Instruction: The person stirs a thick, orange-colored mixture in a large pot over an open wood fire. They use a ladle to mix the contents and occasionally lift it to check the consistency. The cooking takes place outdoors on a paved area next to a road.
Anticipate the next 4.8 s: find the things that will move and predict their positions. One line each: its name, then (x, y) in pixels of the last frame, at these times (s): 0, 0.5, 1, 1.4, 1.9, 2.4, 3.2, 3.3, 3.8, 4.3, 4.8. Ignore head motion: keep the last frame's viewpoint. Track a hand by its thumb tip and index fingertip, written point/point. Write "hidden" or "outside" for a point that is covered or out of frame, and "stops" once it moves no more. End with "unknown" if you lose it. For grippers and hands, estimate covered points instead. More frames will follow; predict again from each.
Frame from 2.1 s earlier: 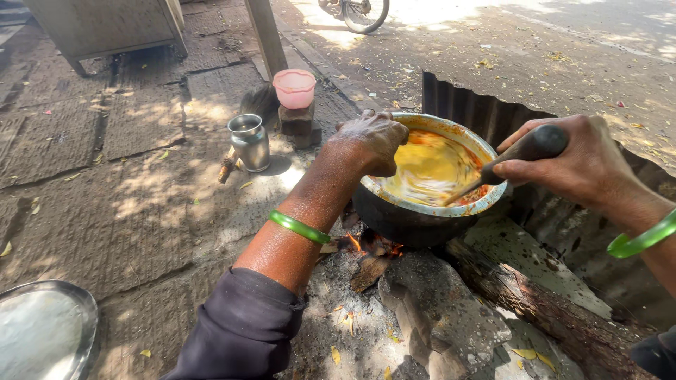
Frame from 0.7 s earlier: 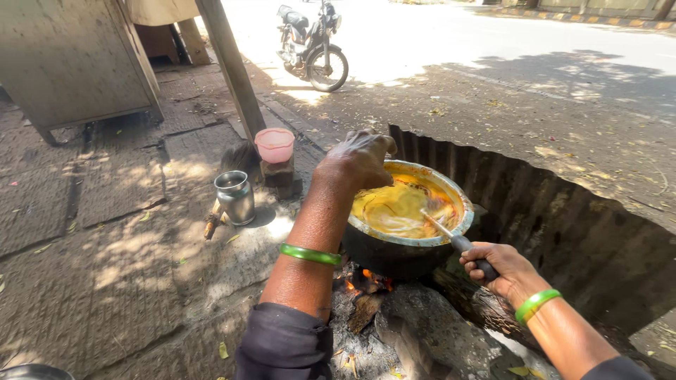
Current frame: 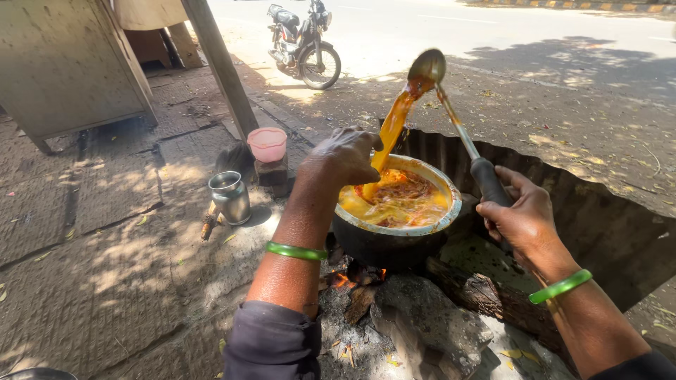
steel ladle with black handle: (465, 139) (435, 208) (439, 225) (461, 181) (468, 125) (434, 211) (467, 194) (474, 176) (486, 124) (439, 211) (438, 231)
left hand: (372, 179)/(379, 146) (379, 185)/(380, 153) (369, 187)/(374, 157) (379, 173)/(384, 140) (366, 177)/(368, 144) (368, 180)/(373, 151) (370, 178)/(375, 145) (372, 178)/(373, 147) (367, 178)/(368, 146) (366, 184)/(368, 152) (364, 186)/(367, 157)
right hand: (482, 210)/(498, 171) (463, 250)/(466, 220) (464, 241)/(466, 242) (502, 221)/(494, 204) (494, 205)/(508, 164) (469, 248)/(466, 227) (514, 225)/(505, 222) (523, 214)/(511, 205) (514, 198)/(524, 163) (478, 249)/(476, 222) (473, 244)/(470, 250)

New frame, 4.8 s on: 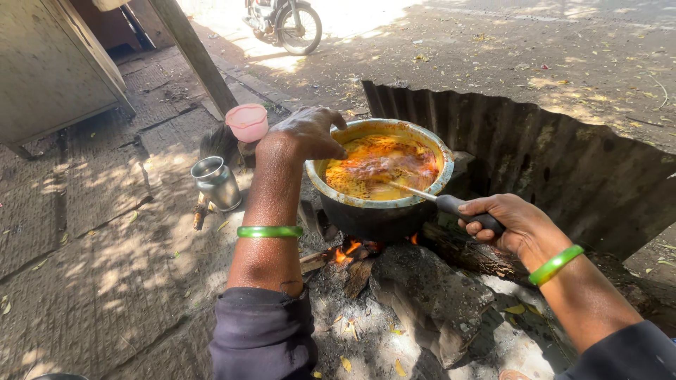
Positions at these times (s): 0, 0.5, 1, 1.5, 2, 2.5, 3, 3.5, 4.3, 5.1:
steel ladle with black handle: (429, 197) (468, 119) (478, 85) (425, 184) (432, 193) (471, 106) (467, 131) (429, 175) (398, 147) (398, 159)
left hand: (342, 160)/(343, 127) (343, 154)/(342, 118) (340, 154)/(337, 99) (339, 159)/(339, 95) (341, 162)/(340, 88) (341, 157)/(339, 82) (337, 160)/(330, 90) (329, 160)/(334, 102) (319, 172)/(328, 123) (329, 174)/(337, 127)
right hand: (466, 207)/(464, 213) (533, 164)/(525, 146) (525, 164)/(533, 113) (468, 219)/(462, 198) (472, 209)/(466, 211) (526, 166)/(523, 142) (535, 180)/(534, 136) (477, 163)/(476, 148) (400, 157)/(398, 144) (412, 156)/(414, 147)

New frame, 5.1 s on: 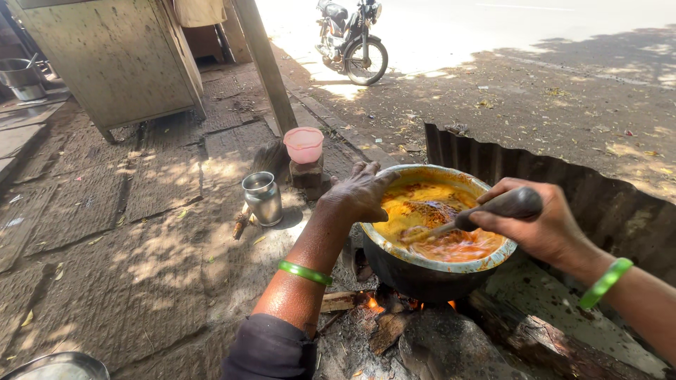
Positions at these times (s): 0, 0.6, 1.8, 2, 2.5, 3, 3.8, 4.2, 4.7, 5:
steel ladle with black handle: (461, 222) (501, 219) (511, 232) (502, 239) (453, 236) (499, 241) (482, 222) (497, 236) (446, 234) (488, 227)
left hand: (380, 222)/(397, 173) (382, 224)/(400, 174) (384, 226)/(400, 187) (384, 229)/(404, 192) (390, 227)/(406, 189) (393, 229)/(407, 194) (384, 228)/(399, 193) (390, 236)/(404, 197) stops
right hand: (479, 222)/(482, 212) (506, 223)/(519, 217) (533, 243)/(530, 222) (527, 231)/(523, 213) (480, 263)/(462, 236) (517, 252)/(506, 225) (503, 244)/(490, 216) (506, 221)/(510, 209) (471, 262)/(455, 233) (501, 244)/(487, 218)

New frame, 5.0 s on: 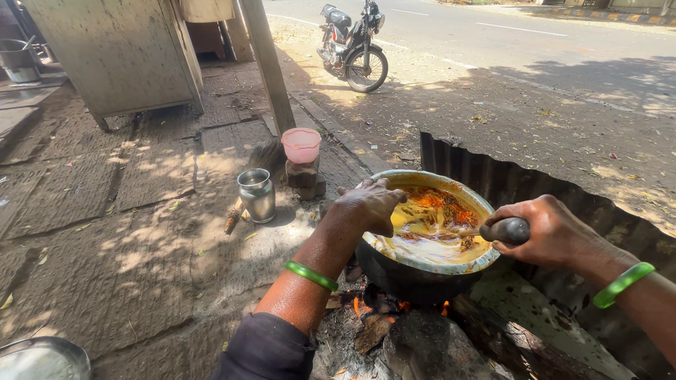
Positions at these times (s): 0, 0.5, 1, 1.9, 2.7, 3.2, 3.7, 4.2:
steel ladle with black handle: (481, 231) (445, 236) (469, 228) (450, 230) (441, 230) (490, 225) (442, 233) (480, 226)
right hand: (492, 248)/(480, 223) (478, 234)/(473, 219) (484, 249)/(474, 224) (471, 256)/(455, 229) (475, 242)/(470, 221) (505, 234)/(505, 217) (468, 240)/(467, 220) (494, 226)/(500, 213)

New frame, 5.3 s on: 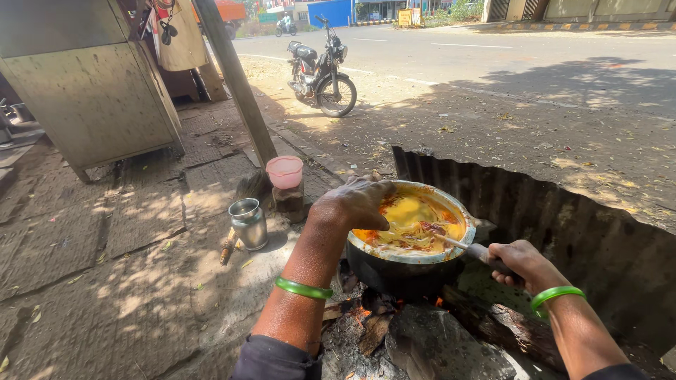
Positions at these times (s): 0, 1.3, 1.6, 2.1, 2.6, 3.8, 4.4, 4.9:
steel ladle with black handle: (461, 245) (483, 177) (477, 185) (446, 248) (426, 254) (477, 203) (459, 219) (438, 256)
left hand: (386, 229)/(394, 191) (398, 209)/(400, 161) (399, 210)/(404, 160) (400, 217)/(402, 169) (359, 232)/(372, 197) (389, 216)/(396, 168) (390, 219)/(400, 171) (312, 284)/(307, 265)
right hand: (488, 251)/(486, 264) (530, 239)/(523, 224) (521, 245)/(523, 223) (482, 276)/(478, 272) (445, 264)/(436, 267) (494, 269)/(500, 241) (486, 289)/(485, 252) (464, 284)/(462, 279)

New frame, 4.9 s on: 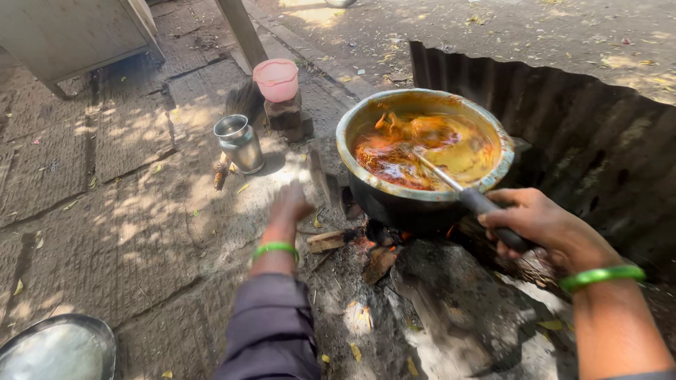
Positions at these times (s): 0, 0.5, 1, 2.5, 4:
steel ladle with black handle: (452, 183) (465, 172) (465, 176) (454, 169) (456, 143)
split stick of firewood: (327, 242) (334, 232) (342, 202) (344, 227) hidden
left hand: (305, 210)/(300, 189) (323, 230)/(300, 225) (316, 204)/(312, 200) (309, 211)/(297, 212) outside
right hand: (480, 217)/(478, 209) (496, 196)/(508, 183) (498, 200)/(510, 186) (474, 191)/(485, 171) (463, 148)/(466, 130)

